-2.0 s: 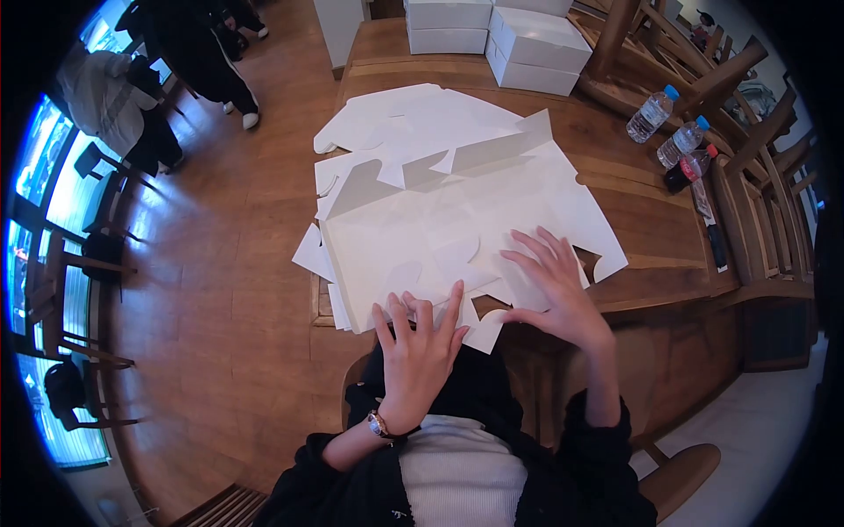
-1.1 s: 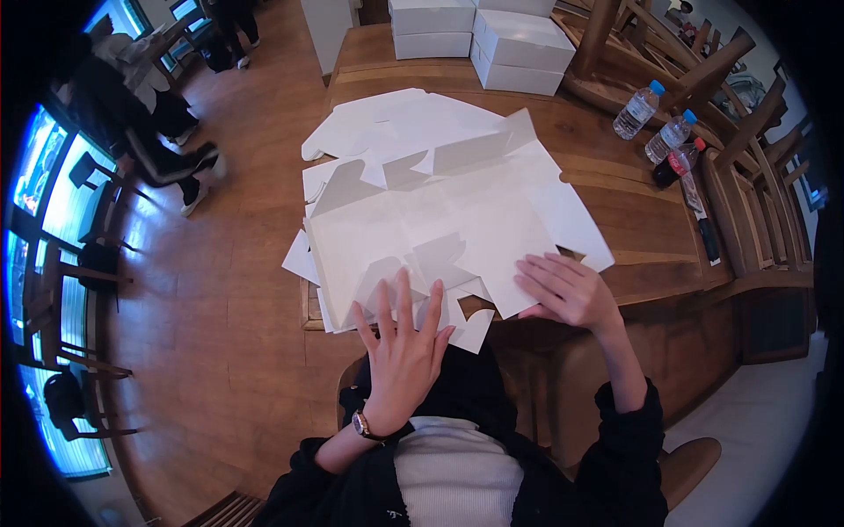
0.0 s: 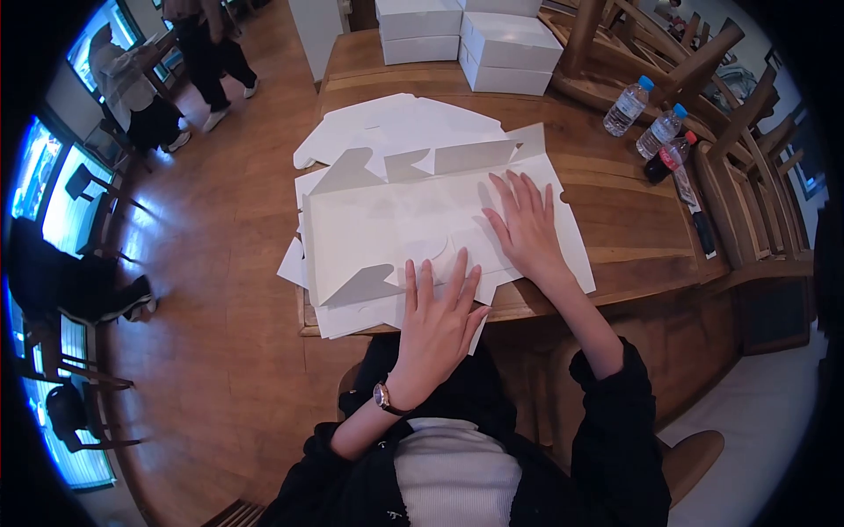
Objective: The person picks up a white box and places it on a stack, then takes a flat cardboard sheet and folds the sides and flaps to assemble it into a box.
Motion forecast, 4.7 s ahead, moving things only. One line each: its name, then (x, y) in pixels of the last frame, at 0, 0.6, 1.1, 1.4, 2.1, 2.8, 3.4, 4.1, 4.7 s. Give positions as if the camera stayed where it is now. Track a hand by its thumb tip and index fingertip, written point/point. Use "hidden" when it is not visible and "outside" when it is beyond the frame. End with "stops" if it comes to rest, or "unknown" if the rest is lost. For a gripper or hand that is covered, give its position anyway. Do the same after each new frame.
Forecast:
white cardboard box blank: (425, 221) (429, 224) (427, 219) (430, 219) (426, 221) (433, 216) (422, 245) (405, 237) (403, 236)
right hand: (486, 216)/(493, 177) (574, 295)/(567, 251) (575, 256)/(568, 225) (558, 237)/(561, 188) (545, 233)/(544, 197) (565, 278)/(569, 269) (486, 357)/(487, 349) (460, 328)/(464, 320) (487, 315)/(493, 311)

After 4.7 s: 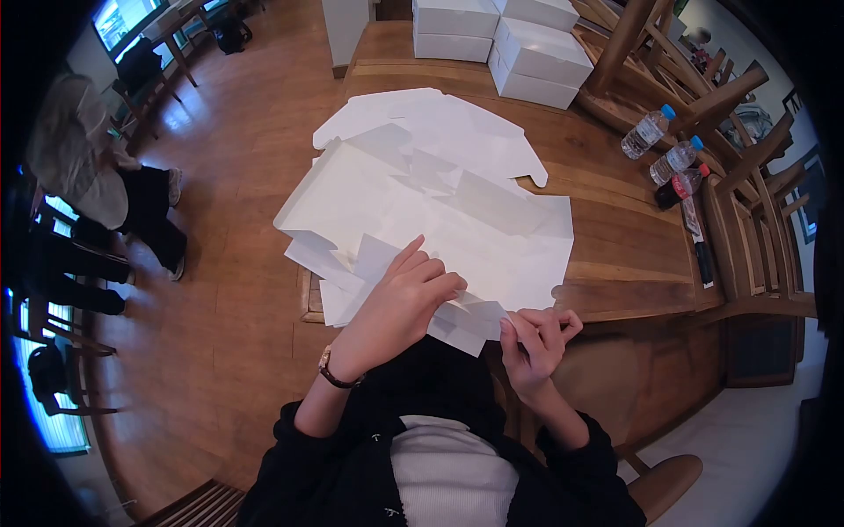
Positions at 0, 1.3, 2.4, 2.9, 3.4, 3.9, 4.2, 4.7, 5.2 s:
white cardboard box blank: (425, 231) (405, 238) (404, 235) (400, 233) (401, 236) (400, 236) (402, 230) (444, 230) (438, 231)
left hand: (445, 293)/(457, 288) (444, 292)/(457, 288) (440, 304)/(444, 292) (438, 306)/(440, 293) (441, 311)/(442, 299) (439, 308)/(443, 299) (439, 318)/(444, 306) (377, 294)/(390, 288) (440, 318)/(454, 283)
right hand: (499, 319)/(506, 315) (486, 303)/(493, 293) (472, 316)/(480, 306) (471, 305)/(478, 292) (470, 305)/(471, 294) (475, 302)/(477, 287) (474, 322)/(477, 298) (538, 285)/(545, 250) (454, 382)/(489, 307)

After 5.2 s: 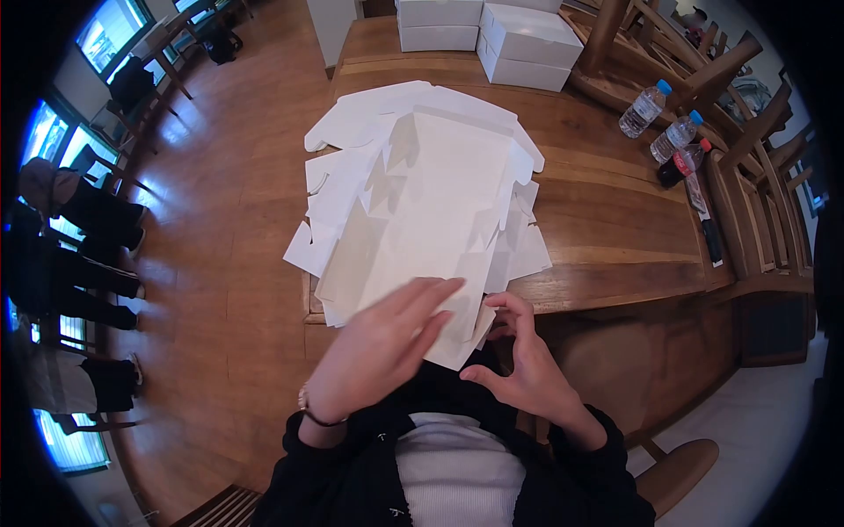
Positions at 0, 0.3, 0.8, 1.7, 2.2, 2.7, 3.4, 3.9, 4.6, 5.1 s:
left hand: (435, 313)/(448, 277) (476, 307)/(474, 274) (457, 306)/(468, 282) (449, 310)/(467, 280) (451, 314)/(472, 282) (456, 324)/(475, 283) (455, 329)/(469, 262) (449, 340)/(468, 265) (457, 339)/(472, 267) (472, 337)/(478, 268)
right hand: (454, 377)/(487, 298) (461, 362)/(492, 300) (448, 364)/(472, 315) (451, 368)/(472, 312) (446, 367)/(472, 319) (453, 351)/(478, 316) (463, 351)/(481, 338) (467, 343)/(487, 336) (467, 337)/(487, 330) (477, 324)/(485, 305)

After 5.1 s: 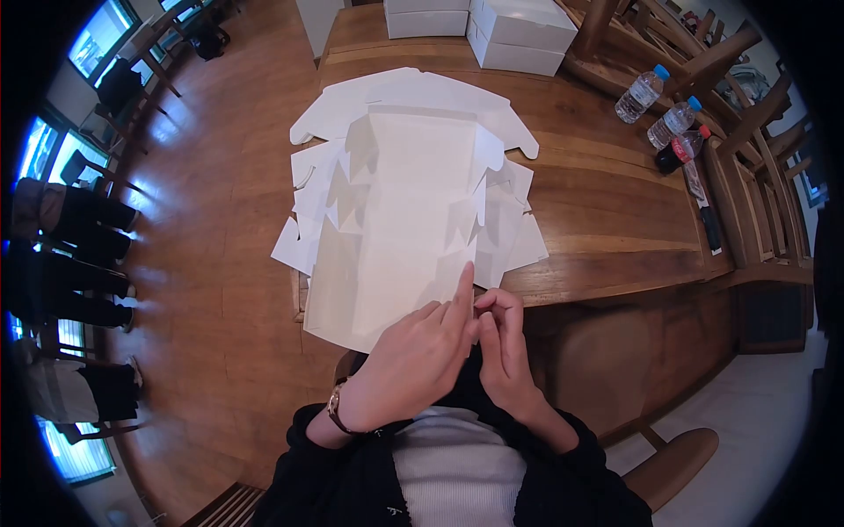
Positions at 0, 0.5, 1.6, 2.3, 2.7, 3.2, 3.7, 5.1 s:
white cardboard box blank: (406, 224) (412, 213) (413, 203) (414, 198) (413, 199) (412, 200) (409, 197) (409, 193)
left hand: (467, 334)/(471, 262) (387, 334)/(397, 311) (386, 305)/(384, 300) (390, 308)/(389, 302) (388, 304)/(388, 298) (384, 298)/(387, 289) (380, 294)/(384, 285) (377, 302)/(394, 279)
right hand: (472, 320)/(479, 299) (510, 283)/(533, 256) (450, 277)/(437, 271) (442, 285)/(424, 279) (439, 283)/(423, 278) unknown

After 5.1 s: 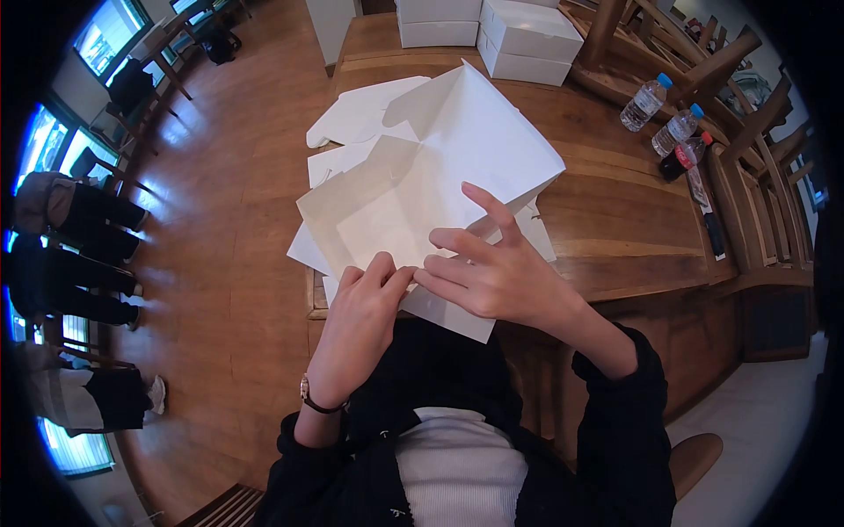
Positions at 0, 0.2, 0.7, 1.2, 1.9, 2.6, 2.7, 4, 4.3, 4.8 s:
white cardboard box blank: (425, 195) (423, 195) (434, 180) (430, 177) (432, 176) (425, 177) (426, 177) (420, 179) (408, 190) (398, 197)
left hand: (391, 299)/(409, 276) (389, 299)/(410, 273) (398, 294)/(407, 282) (392, 292)/(402, 285) (393, 293)/(408, 279) (390, 291)/(401, 278) (391, 291)/(402, 277) (396, 303)/(398, 293) (394, 307)/(395, 291) (390, 313)/(380, 286)
right hand: (442, 278)/(430, 274) (440, 279)/(428, 278) (444, 275)/(442, 275) (438, 277)/(435, 274) (442, 279)/(435, 277) (436, 277)/(430, 275) (436, 275)/(430, 274) (432, 273)/(433, 271) (422, 285)/(419, 283) (424, 287)/(407, 283)

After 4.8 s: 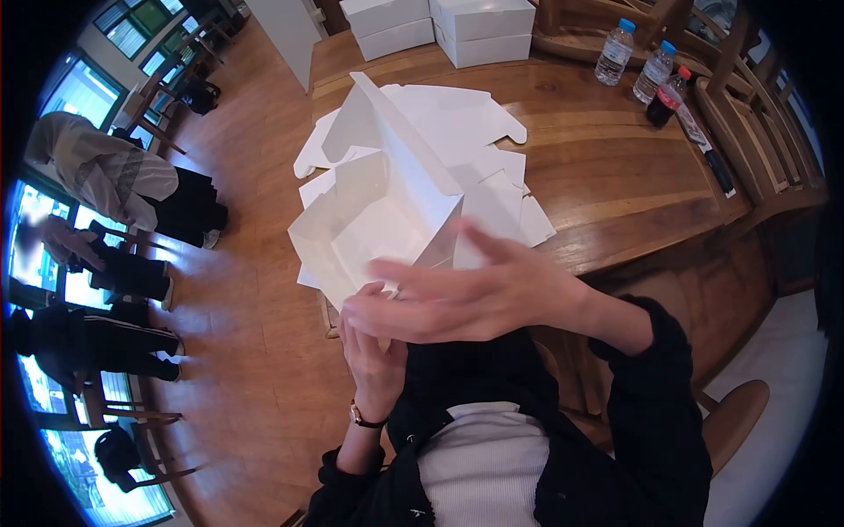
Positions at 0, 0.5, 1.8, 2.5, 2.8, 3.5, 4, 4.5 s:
white cardboard box blank: (380, 208) (380, 207) (404, 197) (439, 206) (430, 199) (402, 195) (413, 194) (422, 189)
left hand: (397, 319)/(379, 295) (384, 318)/(388, 297) (395, 283)/(376, 252) (454, 334)/(464, 283) (414, 291)/(427, 242) (344, 273)/(348, 253) (368, 281)/(374, 260) (401, 281)/(404, 253)
right hand: (412, 289)/(390, 289) (447, 296)/(457, 216) (519, 264)/(531, 218) (535, 230)/(511, 208) (461, 295)/(453, 277) (463, 289)/(462, 286) (458, 288)/(460, 284) (446, 267)/(443, 259)

